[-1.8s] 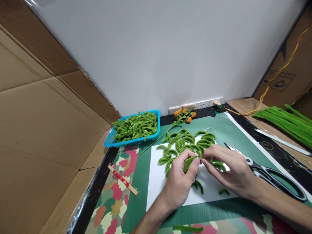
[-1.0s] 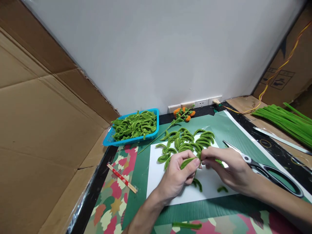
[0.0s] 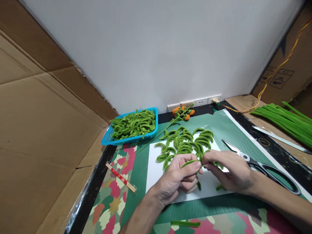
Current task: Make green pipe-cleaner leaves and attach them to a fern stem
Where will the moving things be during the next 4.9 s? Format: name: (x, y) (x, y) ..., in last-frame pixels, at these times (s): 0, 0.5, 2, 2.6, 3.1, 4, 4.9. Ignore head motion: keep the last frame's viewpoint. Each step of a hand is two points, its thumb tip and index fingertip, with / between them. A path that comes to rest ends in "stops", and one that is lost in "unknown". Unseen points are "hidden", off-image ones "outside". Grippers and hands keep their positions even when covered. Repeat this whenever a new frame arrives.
green pipe-cleaner leaf: (190, 162) (194, 157) (193, 159) (191, 157) (192, 156) (186, 159) (186, 159)
left hand: (203, 163)/(198, 173) (202, 161)/(199, 163) (200, 159)/(196, 158) (199, 155)/(196, 158) (198, 155)/(197, 159) (199, 155)/(193, 160) (198, 155)/(195, 161)
right hand: (208, 163)/(204, 168) (207, 154)/(203, 154) (204, 157)/(200, 155) (203, 156)/(201, 156) (203, 155)/(199, 155) (206, 156)/(193, 152) (205, 159)/(202, 165)

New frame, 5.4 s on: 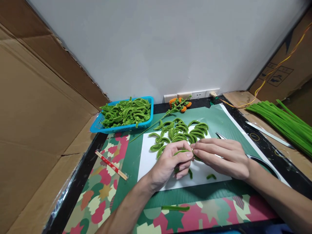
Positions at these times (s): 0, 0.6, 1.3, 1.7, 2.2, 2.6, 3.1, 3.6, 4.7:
green pipe-cleaner leaf: (182, 152) (187, 155) (182, 152) (186, 150) (184, 154) (191, 155) (188, 156) (195, 149) (186, 152)
left hand: (197, 153)/(189, 156) (198, 158)/(192, 160) (195, 150)/(192, 155) (197, 151)/(191, 156) (200, 155)/(192, 158) (202, 156)/(195, 159) (191, 153)/(195, 162) (197, 145)/(194, 159) (199, 150)/(197, 156)
right hand: (205, 158)/(194, 157) (203, 157)/(194, 163) (194, 150)/(195, 150) (197, 151)/(203, 161) (194, 146)/(206, 162) (203, 153)/(206, 166) (192, 143)/(205, 155) (203, 148)/(200, 153) (202, 151)/(203, 160)

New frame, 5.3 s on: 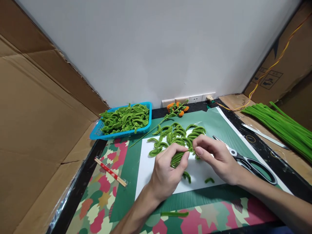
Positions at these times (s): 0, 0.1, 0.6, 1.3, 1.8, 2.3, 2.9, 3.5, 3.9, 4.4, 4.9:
green pipe-cleaner leaf: (178, 157) (179, 158) (180, 161) (182, 159) (191, 154) (191, 158) (183, 159) (193, 150) (194, 153) (195, 151) (196, 151)
left hand: (187, 153)/(188, 154) (190, 154)/(189, 156) (193, 158)/(191, 162) (196, 156)/(194, 165) (194, 164)/(199, 162) (192, 159)/(197, 158) (198, 157)/(192, 162) (192, 152)/(193, 158) (204, 158)/(201, 164) (203, 156)/(199, 169) (200, 157)/(196, 173)
right hand: (195, 149)/(196, 155) (194, 151)/(195, 157) (194, 156)/(198, 163) (200, 159)/(197, 164) (192, 150)/(201, 164) (193, 151)/(200, 161) (198, 157)/(195, 159) (201, 145)/(200, 149) (195, 148)/(191, 146) (195, 147)/(189, 138) (195, 153)/(187, 147)

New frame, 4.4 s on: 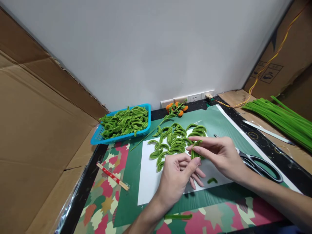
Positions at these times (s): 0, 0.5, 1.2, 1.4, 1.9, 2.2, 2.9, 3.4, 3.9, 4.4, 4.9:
green pipe-cleaner leaf: (195, 151) (197, 152) (196, 156) (196, 153) (194, 154) (192, 154) (191, 153) (207, 169) (212, 175) (214, 178) (209, 167)
left hand: (203, 157)/(200, 170) (200, 158)/(197, 174) (202, 160)/(198, 176) (199, 158)/(197, 178) (197, 159)/(194, 181) (195, 158)/(192, 180) (191, 158)/(186, 176) (207, 176)/(198, 182) (207, 179)/(202, 181) (207, 178)/(202, 178) (197, 171)/(198, 174)
right hand: (195, 148)/(188, 139) (195, 153)/(187, 148) (203, 155)/(191, 148) (202, 153)/(190, 146) (203, 153)/(189, 146) (202, 155)/(189, 149) (200, 155)/(189, 149) (214, 167)/(207, 167) (218, 176)/(207, 171) (215, 180)/(205, 177) (215, 167)/(205, 165)

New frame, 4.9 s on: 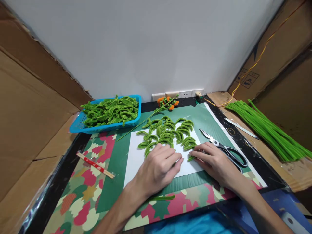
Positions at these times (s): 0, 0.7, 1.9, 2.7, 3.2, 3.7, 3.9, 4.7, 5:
short green pipe-cleaner strip: (162, 198) (164, 205) (172, 142) (173, 137) (175, 137) (173, 139) (171, 137) (171, 136) (174, 136)
left hand: (182, 159)/(182, 163) (155, 202)/(158, 211) (166, 144)/(165, 147) (164, 141)/(165, 146) (166, 142)/(165, 146) (165, 139)/(164, 147) (163, 137)/(162, 145) (164, 139)/(166, 138) (167, 140)/(170, 143)
right hand: (198, 157)/(189, 156) (202, 169)/(194, 169) (180, 135)/(181, 144) (179, 132)/(185, 141) (180, 132)/(187, 140) (179, 138)/(178, 137) (181, 137)/(179, 135) (182, 133)/(181, 136) (182, 132)/(182, 136)

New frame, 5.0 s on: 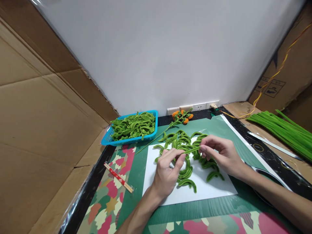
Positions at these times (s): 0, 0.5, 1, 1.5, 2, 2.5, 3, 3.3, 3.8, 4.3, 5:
short green pipe-cleaner strip: (192, 150) (195, 151) (195, 155) (198, 154) (195, 164) (195, 161) (194, 159) (194, 162) (196, 167) (192, 156) (193, 157)
left hand: (184, 154)/(187, 157) (188, 159)/(193, 164) (195, 165)/(196, 172) (197, 168)/(192, 155) (202, 176)/(197, 153) (197, 168)/(194, 150) (192, 161)/(194, 162) (193, 160)/(194, 164) (196, 163)/(196, 166) (192, 160)/(195, 159) (192, 156)/(194, 156)
right hand: (200, 147)/(201, 150) (201, 145)/(203, 150) (196, 158)/(196, 155) (197, 155)/(197, 154) (193, 164)/(191, 167) (192, 165)/(190, 167) (193, 167)/(199, 174) (192, 169)/(198, 178) (194, 176)/(202, 186) (191, 163)/(201, 176) (199, 160)/(192, 155)

